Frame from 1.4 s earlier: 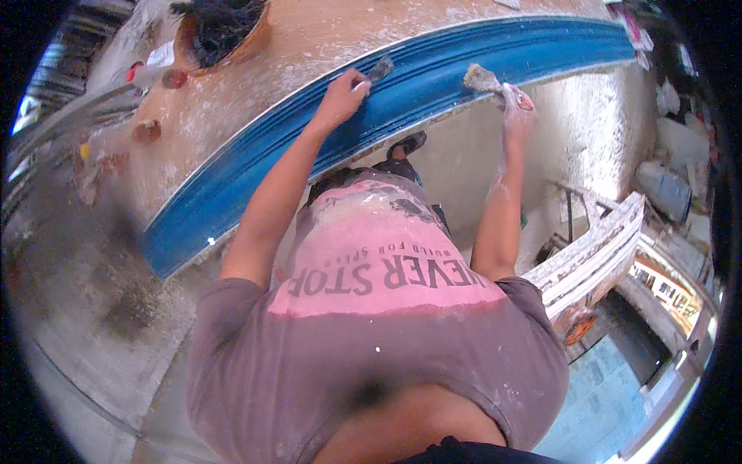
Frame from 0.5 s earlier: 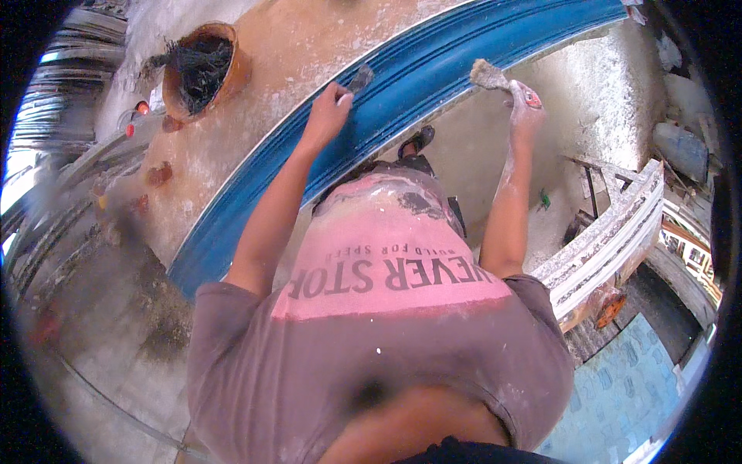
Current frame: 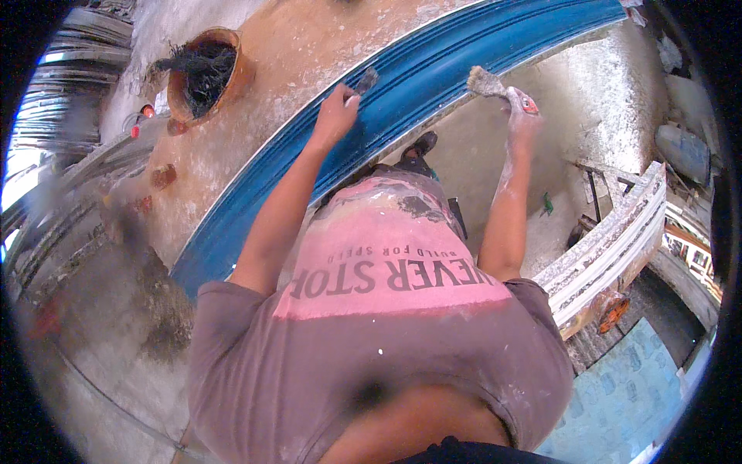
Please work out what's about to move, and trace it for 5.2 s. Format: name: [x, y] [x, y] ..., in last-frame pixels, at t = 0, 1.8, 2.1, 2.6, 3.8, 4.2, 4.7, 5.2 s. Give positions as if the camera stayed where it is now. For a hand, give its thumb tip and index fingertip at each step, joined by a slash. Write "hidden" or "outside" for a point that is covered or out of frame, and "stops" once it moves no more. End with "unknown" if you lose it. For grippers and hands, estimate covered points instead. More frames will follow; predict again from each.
metal putty scraper: [363, 85] [355, 103] [359, 96] [361, 101] [242, 208] [253, 215] [286, 175] [323, 159]
plaster-covered paintbrush with red handle: [495, 89] [504, 102] [507, 102] [502, 99] [470, 30] [372, 148] [332, 172] [420, 101]
left hand: [357, 97]/[351, 96] [348, 112]/[346, 103] [351, 109]/[348, 99] [354, 112]/[350, 103] [247, 218]/[243, 215] [259, 227]/[254, 222] [290, 185]/[287, 177] [319, 170]/[317, 166]
right hand: [512, 90]/[511, 89] [517, 103]/[517, 101] [520, 106]/[520, 104] [519, 101]/[518, 100] [446, 32]/[452, 26] [385, 153]/[383, 145] [346, 178]/[334, 178] [426, 106]/[420, 99]

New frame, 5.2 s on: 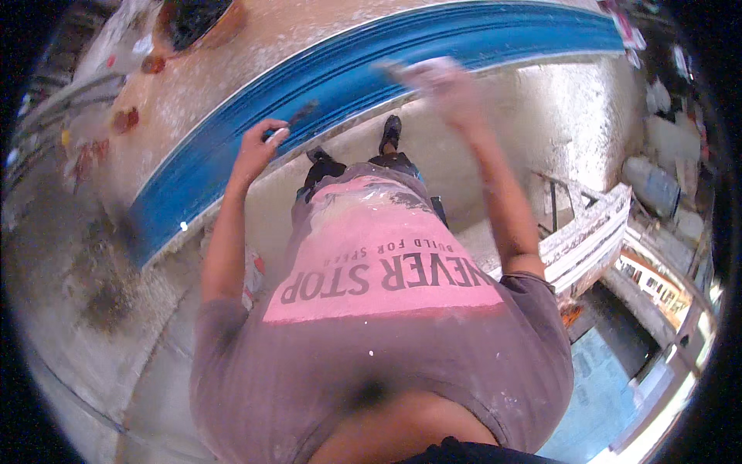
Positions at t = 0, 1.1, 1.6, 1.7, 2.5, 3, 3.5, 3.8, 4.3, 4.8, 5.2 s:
metal putty scraper: [292, 121] [382, 54] [417, 17] [430, 16] [529, 20] [537, 27] [535, 29] [538, 33] [498, 60] [337, 94] [307, 128]
plaster-covered paintbrush with red handle: [408, 74] [542, 30] [573, 52] [579, 41] [559, 42] [616, 34] [633, 56] [591, 28] [588, 12] [324, 53] [537, 22]
left hand: [286, 131]/[284, 128] [377, 66]/[373, 64] [412, 25]/[406, 24] [426, 22]/[421, 21] [531, 27]/[525, 25] [542, 36]/[535, 34] [541, 40]/[534, 38] [546, 42]/[536, 41] [508, 72]/[499, 73] [354, 103]/[346, 105] [318, 136]/[316, 136]
right hand: [414, 79]/[408, 73] [539, 26]/[535, 25] [568, 49]/[566, 47] [575, 39]/[571, 35] [562, 43]/[555, 40] [618, 31]/[614, 31] [628, 51]/[630, 52] [596, 25]/[594, 24] [590, 11]/[588, 8] [323, 54]/[324, 54] [538, 18]/[537, 17]

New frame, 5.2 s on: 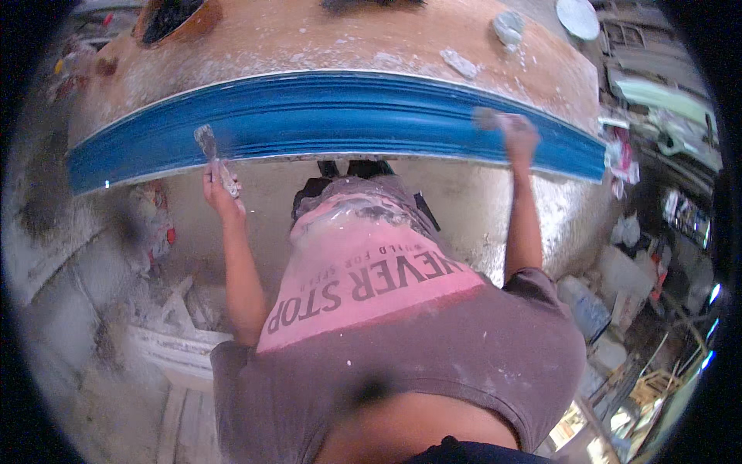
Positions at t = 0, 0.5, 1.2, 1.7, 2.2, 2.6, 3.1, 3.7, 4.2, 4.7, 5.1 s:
metal putty scraper: [210, 151] [310, 80] [446, 88] [472, 89] [472, 95] [466, 103] [502, 118] [549, 140] [562, 147] [561, 149] [578, 143]
plaster-covered paintbrush with red handle: [496, 121] [464, 97] [587, 149] [547, 140] [539, 124] [612, 146] [600, 167] [574, 148] [590, 142] [588, 127] [572, 113]
left hand: [214, 162]/[216, 160] [307, 97]/[305, 95] [445, 101]/[440, 100] [472, 103]/[466, 100] [473, 110]/[466, 106] [467, 119]/[460, 116] [502, 128]/[495, 121] [542, 147]/[544, 139] [557, 155]/[559, 147] [560, 160]/[557, 153] [580, 162]/[573, 151]
right hand: [499, 117]/[500, 115] [471, 96]/[473, 94] [587, 142]/[585, 144] [557, 139]/[555, 138] [550, 124]/[547, 121] [614, 143]/[612, 140] [602, 165]/[604, 166] [584, 149]/[582, 148] [598, 146]/[596, 143] [599, 129]/[595, 128] [578, 147]/[571, 130]

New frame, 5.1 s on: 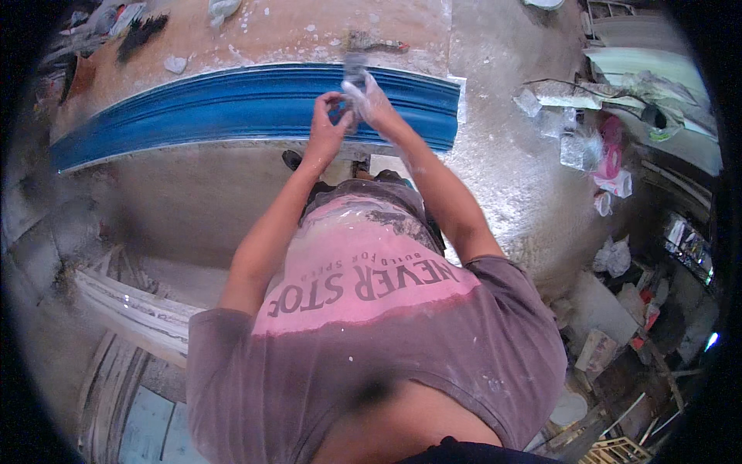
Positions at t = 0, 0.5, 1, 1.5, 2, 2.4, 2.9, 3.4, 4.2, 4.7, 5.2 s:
metal putty scraper: [354, 81] [374, 108] [377, 108] [378, 107] [369, 101] [367, 102] [366, 97] [367, 96] [349, 96] [350, 98] [451, 116]
left hand: [351, 110]/[340, 97] [296, 110]/[290, 90] [298, 111]/[296, 93] [298, 112]/[298, 96] [296, 114]/[300, 99] [294, 112]/[298, 99] [293, 113]/[298, 100] [294, 114]/[299, 100] [294, 114]/[299, 99] [293, 113]/[298, 100] [294, 98]/[290, 95]
right hand: [342, 87]/[360, 69] [373, 120]/[379, 110] [376, 116]/[379, 112] [379, 112]/[381, 106] [366, 111]/[370, 104] [363, 111]/[370, 102] [361, 106]/[371, 96] [365, 105]/[371, 92] [347, 104]/[351, 96] [349, 106]/[354, 98] [446, 122]/[448, 113]

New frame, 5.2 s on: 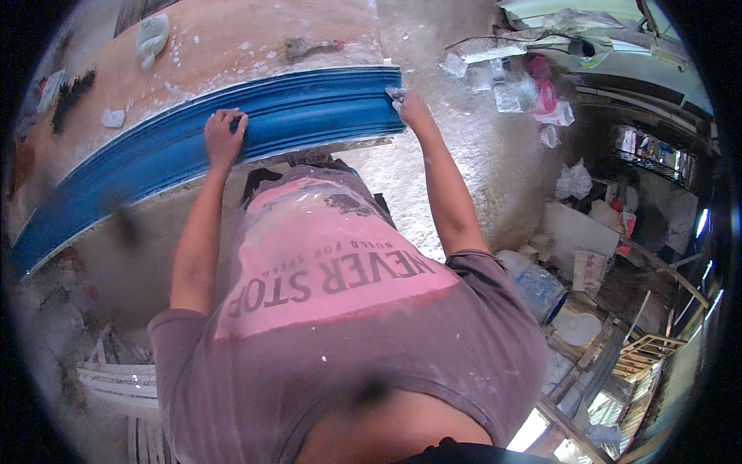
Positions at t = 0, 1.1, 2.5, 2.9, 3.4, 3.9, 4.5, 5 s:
metal putty scraper: [397, 97] [389, 96] [364, 103] [354, 97] [346, 103] [350, 98] [337, 97] [306, 104]
left hand: [245, 118]/[240, 117] [240, 114]/[236, 116] [247, 117]/[241, 122] [231, 118]/[225, 119] [168, 133]/[161, 135] stops
right hand: [394, 104]/[393, 95] [388, 102]/[387, 94] [366, 106]/[361, 100] [352, 103]/[352, 96] [344, 108]/[345, 98] [346, 105]/[350, 98] [332, 105]/[337, 95] [306, 109]/[304, 101]

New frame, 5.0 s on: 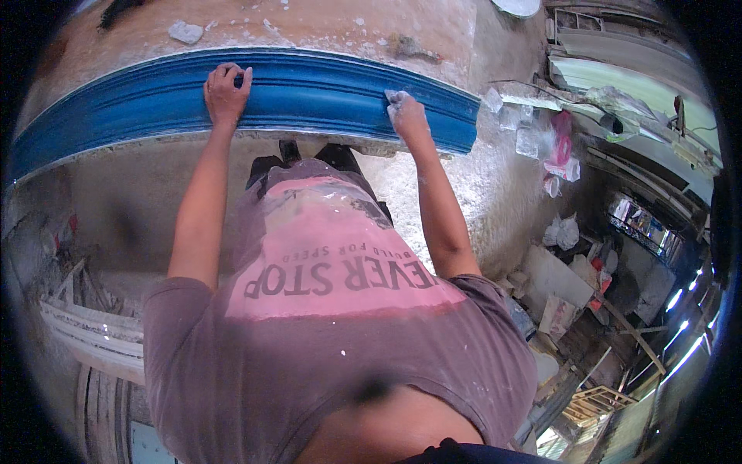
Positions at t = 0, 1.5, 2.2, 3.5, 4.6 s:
metal putty scraper: [395, 100] [306, 83] [301, 82] [233, 84] [203, 78]
left hand: [249, 71]/[241, 74] [111, 92]/[109, 85] [106, 89]/[103, 85] [112, 90]/[109, 91] [112, 90]/[110, 91]
right hand: [394, 105]/[393, 97] [298, 93]/[308, 85] [293, 87]/[302, 76] [228, 90]/[239, 80] [194, 91]/[204, 80]

